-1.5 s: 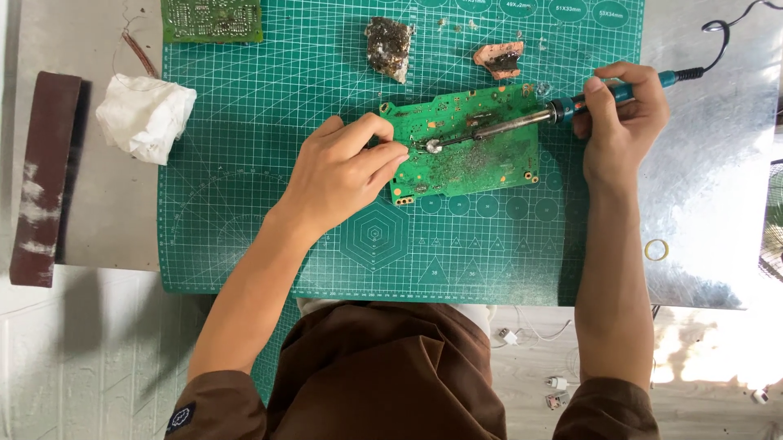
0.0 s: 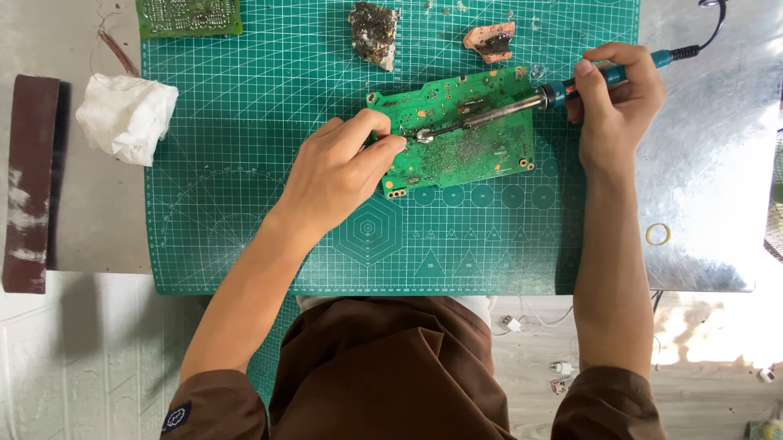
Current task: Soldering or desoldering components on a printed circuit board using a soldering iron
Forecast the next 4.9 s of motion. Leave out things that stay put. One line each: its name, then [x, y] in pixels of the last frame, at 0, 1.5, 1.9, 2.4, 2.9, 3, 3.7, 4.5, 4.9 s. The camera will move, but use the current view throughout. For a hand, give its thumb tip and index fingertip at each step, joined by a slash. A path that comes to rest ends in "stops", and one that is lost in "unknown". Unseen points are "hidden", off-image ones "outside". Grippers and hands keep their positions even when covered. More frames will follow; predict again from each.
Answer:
teal soldering iron: [554, 93] [556, 92] [555, 93] [557, 91] [556, 92] [552, 94] [563, 93] [566, 93] [579, 91]
small round silver component: [423, 136] [424, 137] [425, 136] [425, 136] [425, 136] [424, 138] [428, 134] [423, 141] [430, 156]
right hand: [585, 63]/[588, 62] [583, 63]/[589, 62] [581, 60]/[586, 64] [585, 60]/[590, 61] [585, 59]/[588, 62] [583, 61]/[585, 65] [596, 62]/[596, 63] [599, 63]/[599, 61] [611, 61]/[614, 63]

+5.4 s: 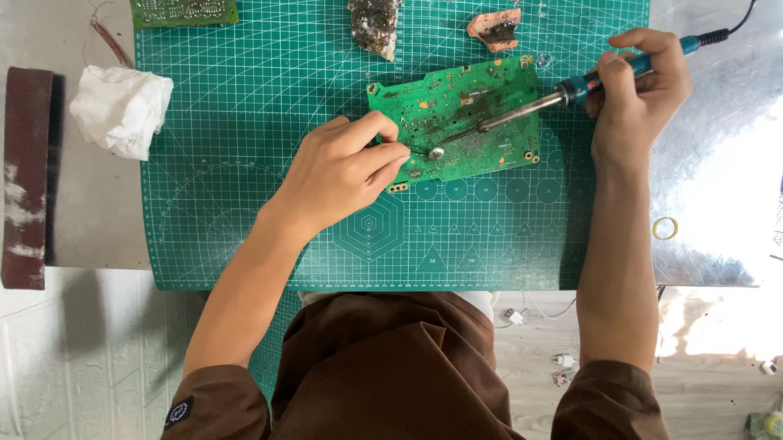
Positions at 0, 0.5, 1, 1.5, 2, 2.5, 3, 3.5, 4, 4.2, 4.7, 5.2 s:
teal soldering iron: [576, 88] [564, 105] [565, 98] [576, 87] [580, 85] [569, 82] [568, 81] [568, 79] [590, 88] [570, 88] [570, 82] [575, 77]
small round silver component: [436, 154] [436, 157] [435, 144] [429, 130] [428, 119] [424, 114] [418, 116] [426, 118] [433, 127] [434, 127] [433, 113] [431, 112]
thin black tweezers: [405, 145] [407, 147] [401, 136] [398, 127] [399, 124] [397, 121] [388, 118] [396, 117] [401, 122] [403, 122] [403, 114] [404, 116]
left hand: [399, 146]/[396, 163] [400, 152]/[398, 166] [390, 132]/[386, 148] [388, 129]/[386, 141] [395, 131]/[391, 145] [390, 123]/[389, 136] [379, 119]/[382, 127] [389, 118]/[390, 129] [399, 124]/[397, 136] [402, 125]/[398, 136] [398, 116]/[396, 128] [400, 119]/[400, 130]
right hand: [609, 54]/[613, 49] [597, 65]/[594, 61] [597, 57]/[598, 58] [613, 50]/[610, 50] [614, 50]/[612, 49] [606, 45]/[604, 47] [602, 43]/[602, 47] [604, 43]/[599, 43] [627, 52]/[626, 47] [605, 48]/[597, 41] [605, 44]/[601, 31] [612, 39]/[609, 29]

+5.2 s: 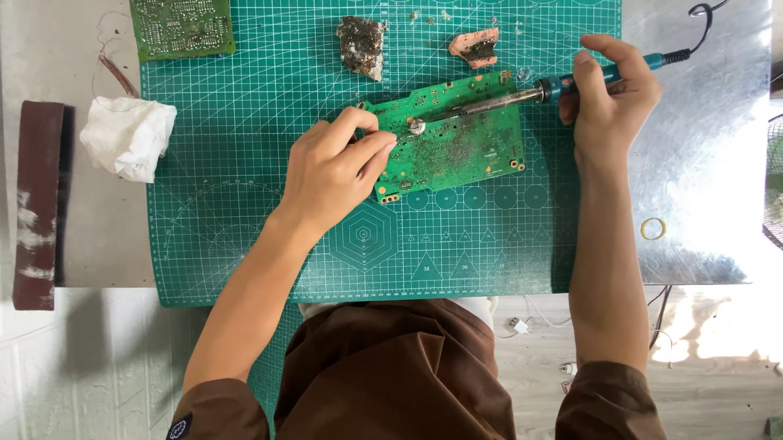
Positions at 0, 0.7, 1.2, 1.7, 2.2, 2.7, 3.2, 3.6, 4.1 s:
teal soldering iron: [552, 88] [549, 86] [558, 91] [649, 72] [649, 73] [653, 73] [651, 73] [645, 69] [652, 74]
thin black tweezers: [390, 131] [389, 131] [367, 134] [355, 129] [344, 128] [335, 125] [336, 125] [334, 125] [315, 127]
left hand: [387, 134]/[388, 144] [387, 135]/[385, 143] [386, 134]/[386, 142] [380, 134]/[382, 137] [373, 134]/[379, 132] [366, 131]/[373, 127] [364, 129]/[372, 127] [362, 130]/[371, 127] [332, 139]/[355, 129]
right hand: [583, 52]/[580, 43] [576, 52]/[573, 47] [590, 58]/[584, 53] [701, 53]/[702, 43] [708, 56]/[708, 39] [711, 55]/[712, 42] [708, 55]/[709, 42] [706, 42]/[706, 38] [713, 52]/[712, 42]

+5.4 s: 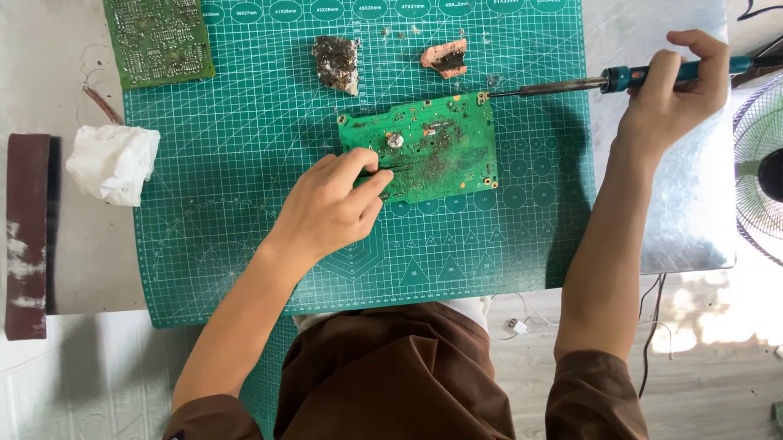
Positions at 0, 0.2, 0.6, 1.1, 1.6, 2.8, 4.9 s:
teal soldering iron: [617, 79] [612, 79] [620, 79] [621, 77] [624, 78] [624, 78] [561, 75]
left hand: [371, 183]/[385, 177] [374, 179]/[382, 179] [372, 179]/[381, 179] [372, 178]/[381, 180] [370, 175]/[378, 181] [373, 177]/[377, 179] [403, 192]/[410, 203]
right hand: [669, 57]/[667, 48] [665, 59]/[662, 48] [673, 59]/[673, 46] [677, 56]/[678, 45] [679, 55]/[680, 45] [696, 46]/[749, 15] [593, 34]/[607, 15]

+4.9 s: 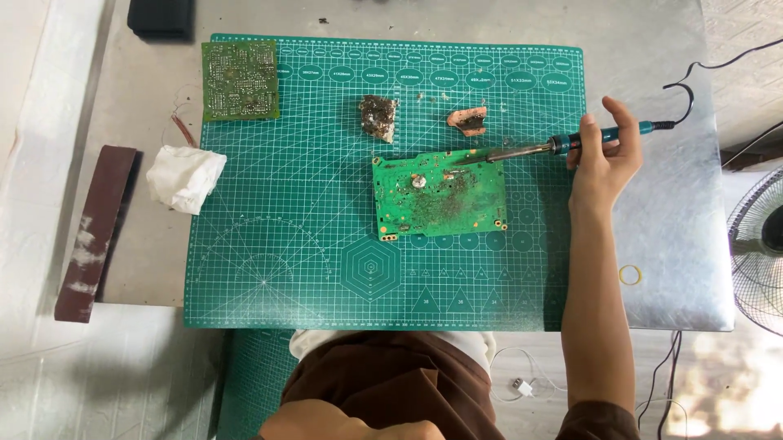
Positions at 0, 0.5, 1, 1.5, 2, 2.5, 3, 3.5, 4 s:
teal soldering iron: [563, 144] [553, 145] [550, 145] [538, 145] [534, 150] [524, 147] stops
thin black tweezers: hidden hidden hidden hidden [396, 163] [394, 182] stops
right hand: [589, 115]/[600, 102] [575, 123]/[597, 102] [564, 121]/[574, 108] [561, 126]/[554, 123] [541, 129]/[551, 145] [533, 126]/[543, 140] stops

